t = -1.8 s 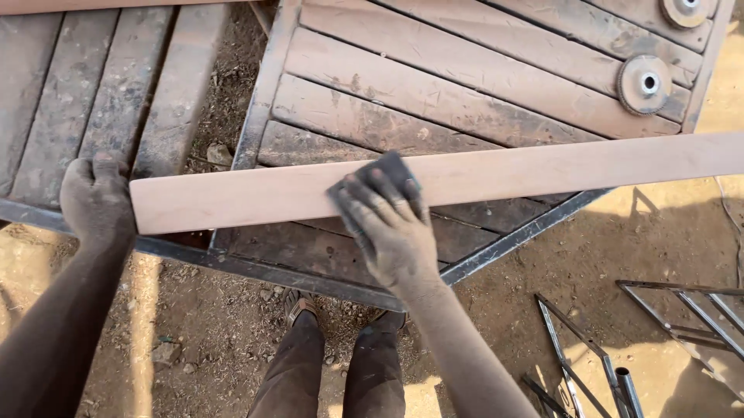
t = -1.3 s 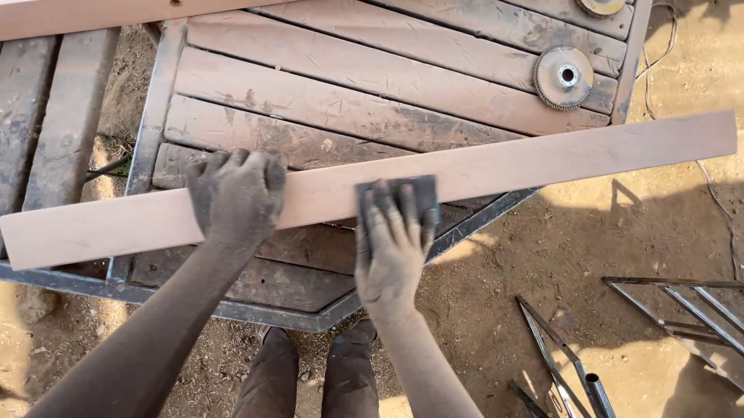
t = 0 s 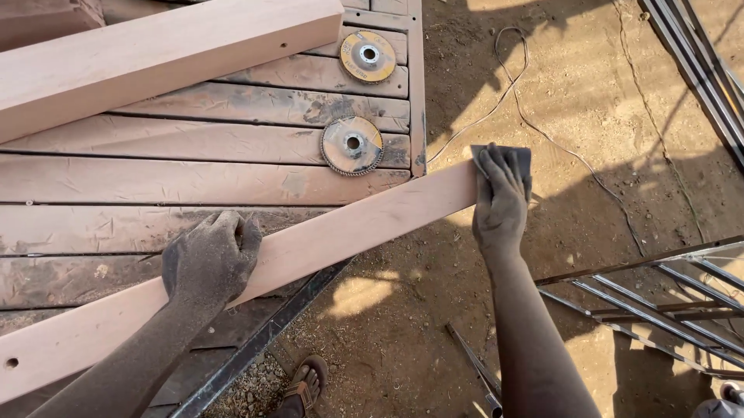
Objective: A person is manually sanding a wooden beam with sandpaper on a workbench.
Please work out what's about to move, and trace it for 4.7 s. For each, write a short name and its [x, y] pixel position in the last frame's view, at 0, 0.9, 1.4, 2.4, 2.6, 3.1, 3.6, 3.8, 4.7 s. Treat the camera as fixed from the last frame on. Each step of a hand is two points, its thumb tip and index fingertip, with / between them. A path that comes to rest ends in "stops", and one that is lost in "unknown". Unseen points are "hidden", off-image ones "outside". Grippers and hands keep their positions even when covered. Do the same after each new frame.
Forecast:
long pale wooden beam with drilled holes: [128, 318] [179, 327] [208, 331] [180, 282] [184, 285] [186, 284] [188, 284] [200, 281] [151, 303]
dark folded sandpaper: [503, 170] [451, 226] [450, 257] [457, 222] [476, 222] [513, 202] [304, 269] [458, 237] outside
left hand: [257, 226]/[238, 244] [303, 305]/[269, 271] [241, 353]/[199, 305] [192, 249]/[184, 252] [195, 253]/[187, 252] [195, 230]/[183, 253] [188, 230]/[180, 245] [193, 227]/[191, 239] outside
right hand: [480, 176]/[481, 153] [421, 236]/[435, 213] [424, 269]/[436, 245] [429, 234]/[429, 207] [444, 213]/[455, 192] [512, 206]/[508, 184] [277, 298]/[267, 272] [429, 242]/[444, 219] outside

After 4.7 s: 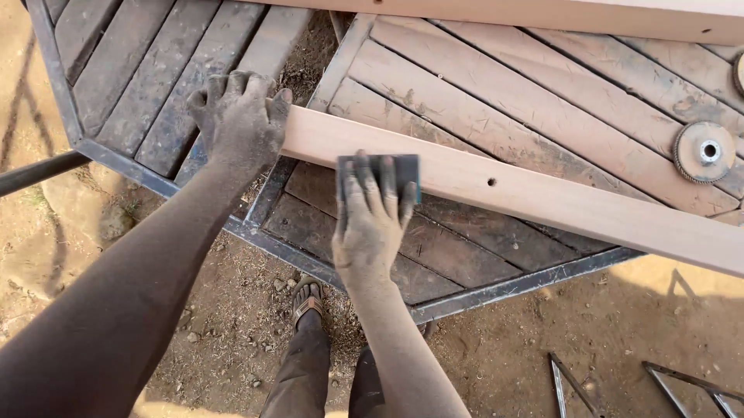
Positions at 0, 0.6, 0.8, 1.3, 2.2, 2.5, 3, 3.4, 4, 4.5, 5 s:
long pale wooden beam with drilled holes: [563, 204] [555, 203] [531, 203] [460, 179] [500, 189] [550, 194] [504, 183] [582, 206] [596, 200] [581, 208] [473, 181]
dark folded sandpaper: [379, 180] [361, 175] [359, 158] [224, 108] [467, 160] [551, 186] [646, 192] outside outside outside outside
left hand: [286, 91]/[263, 100] [217, 93]/[244, 91] [223, 109]/[236, 95] [203, 114]/[219, 94] [204, 127]/[223, 92] [205, 87]/[218, 78] [556, 163]/[543, 166] [647, 205]/[618, 200] [656, 193]/[622, 194] [685, 248]/[628, 197] [516, 236]/[529, 183]
right hand: [341, 196]/[346, 159] [317, 180]/[327, 150] [334, 179]/[326, 156] [188, 129]/[184, 94] [439, 151]/[448, 138] [530, 168]/[532, 152] [598, 190]/[606, 172] outside outside outside outside

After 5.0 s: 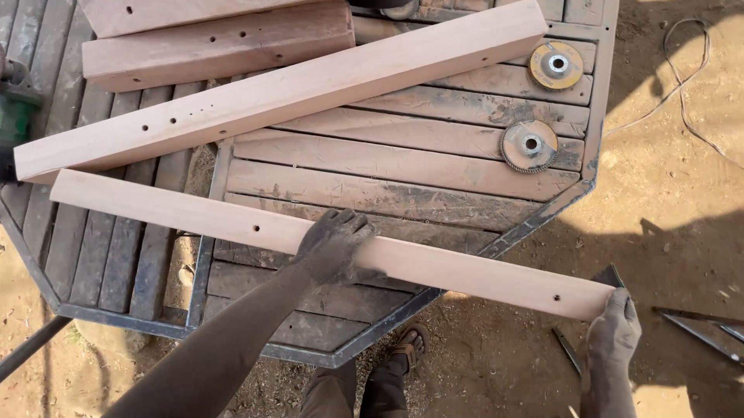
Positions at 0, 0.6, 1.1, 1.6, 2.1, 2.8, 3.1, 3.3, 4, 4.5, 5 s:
long pale wooden beam with drilled holes: [325, 244] [346, 259] [506, 303] [532, 320] [352, 301] [337, 300] [356, 308] [349, 306] [334, 300] [325, 294] [344, 296]
dark folded sandpaper: [611, 284] [609, 301] [611, 339] [607, 347] [538, 352] [509, 361] [498, 364] [503, 351] [505, 339] [504, 374] [518, 344]
left hand: [370, 276]/[372, 228] [593, 292]/[566, 285] [607, 288]/[576, 290] [616, 288]/[581, 295] [578, 316]/[522, 306] [493, 302]/[486, 304] [490, 310]/[487, 306] [491, 313]/[487, 306] [489, 300]/[484, 309] [492, 292]/[488, 290] [502, 289]/[488, 303]
right hand: [625, 289]/[609, 286] [605, 299]/[600, 294] [621, 329]/[634, 318] [622, 315]/[614, 305] [570, 305]/[540, 310] [525, 330]/[519, 313] [514, 330]/[511, 325] [514, 317]/[523, 315] [518, 299]/[524, 304] [514, 335]/[520, 340] [533, 307]/[535, 309]

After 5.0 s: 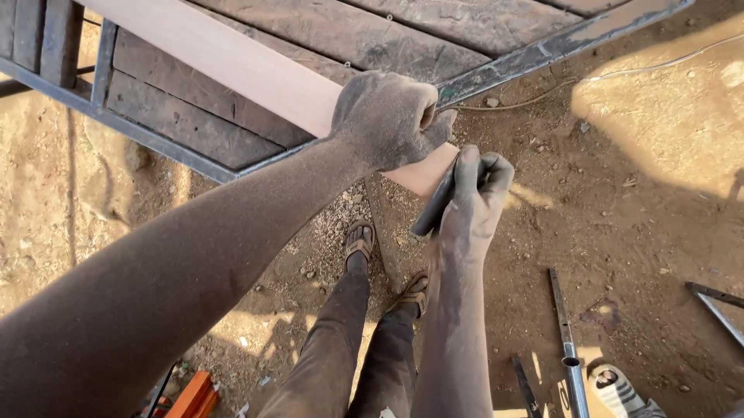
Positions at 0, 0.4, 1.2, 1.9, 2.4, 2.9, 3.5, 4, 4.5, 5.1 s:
long pale wooden beam with drilled holes: [145, 17] [116, 6] [120, 22] [135, 23] [128, 15] [126, 21] [130, 19] [137, 19] [141, 18] [126, 7]
dark folded sandpaper: [436, 201] [404, 229] [416, 223] [413, 212] [413, 214] [433, 195] [428, 201] [419, 223] [417, 216] [414, 217]
left hand: [442, 122]/[410, 131] [426, 140]/[406, 125] [424, 137]/[401, 134] [416, 142]/[395, 138] [424, 118]/[401, 123] [416, 124]/[400, 126] [427, 126]/[402, 124] [418, 130]/[401, 126] stops
right hand: [473, 150]/[480, 161] [445, 171]/[453, 188] [450, 175]/[459, 192] [446, 156]/[455, 179] [448, 159]/[452, 178] [462, 136]/[465, 157] [467, 144]/[468, 166] [455, 171]/[460, 191] stops

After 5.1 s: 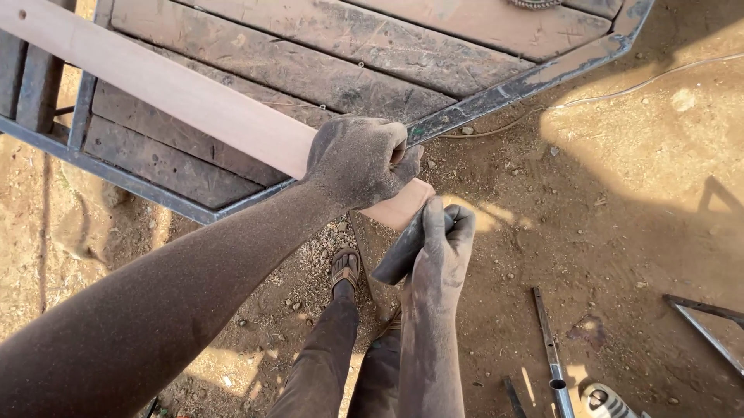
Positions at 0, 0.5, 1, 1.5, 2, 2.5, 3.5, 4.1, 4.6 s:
long pale wooden beam with drilled holes: [122, 64] [116, 65] [119, 67] [120, 64] [140, 83] [154, 76] [160, 77] [153, 79] [141, 80]
dark folded sandpaper: [401, 248] [409, 240] [396, 257] [341, 351] [398, 270] [404, 256] [403, 264] [409, 275] [400, 264]
left hand: [399, 164]/[386, 161] [405, 165]/[385, 161] [398, 162]/[382, 162] [413, 145]/[382, 158] [408, 155]/[387, 160] [405, 166]/[385, 159] [404, 167]/[387, 164] [402, 159]/[386, 159] [415, 148]/[388, 159]
right hand: [439, 201]/[445, 219] [443, 190]/[448, 208] [430, 210]/[438, 225] [359, 306]/[359, 308] [431, 232]/[434, 232] [438, 215]/[433, 220] [432, 213]/[430, 223] [438, 243]/[449, 240] [428, 216]/[436, 225]

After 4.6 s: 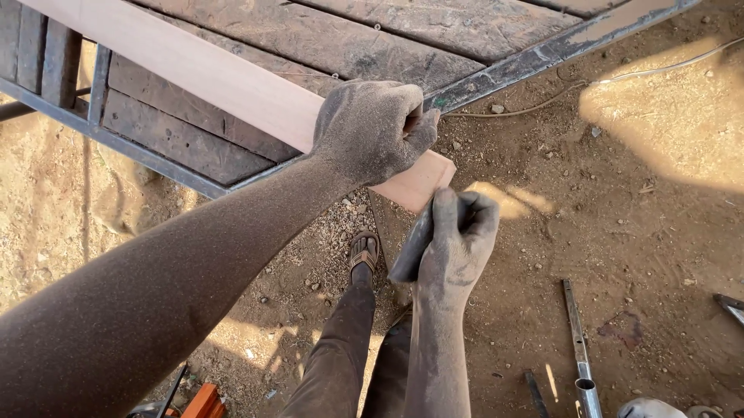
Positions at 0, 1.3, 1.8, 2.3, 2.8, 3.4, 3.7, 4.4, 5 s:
long pale wooden beam with drilled holes: [130, 33] [143, 22] [151, 30] [161, 33] [153, 31] [159, 33] [155, 36] [168, 37] [167, 34]
dark folded sandpaper: [414, 244] [426, 226] [440, 230] [445, 215] [444, 227] [446, 226] [446, 229] [445, 215] [434, 217]
left hand: [435, 115]/[403, 127] [418, 135]/[403, 126] [428, 129]/[403, 125] [436, 110]/[402, 124] [433, 118]/[404, 128] [434, 117]/[402, 127] [433, 120]/[401, 130] [415, 132]/[407, 131] [410, 137]/[402, 129]
right hand: [446, 192]/[456, 202] [461, 178]/[457, 187] [408, 226]/[454, 198] [424, 223]/[460, 174] [428, 243]/[454, 187] [435, 246]/[458, 186] [435, 260]/[458, 192] [433, 228]/[466, 173] [417, 229]/[461, 174]

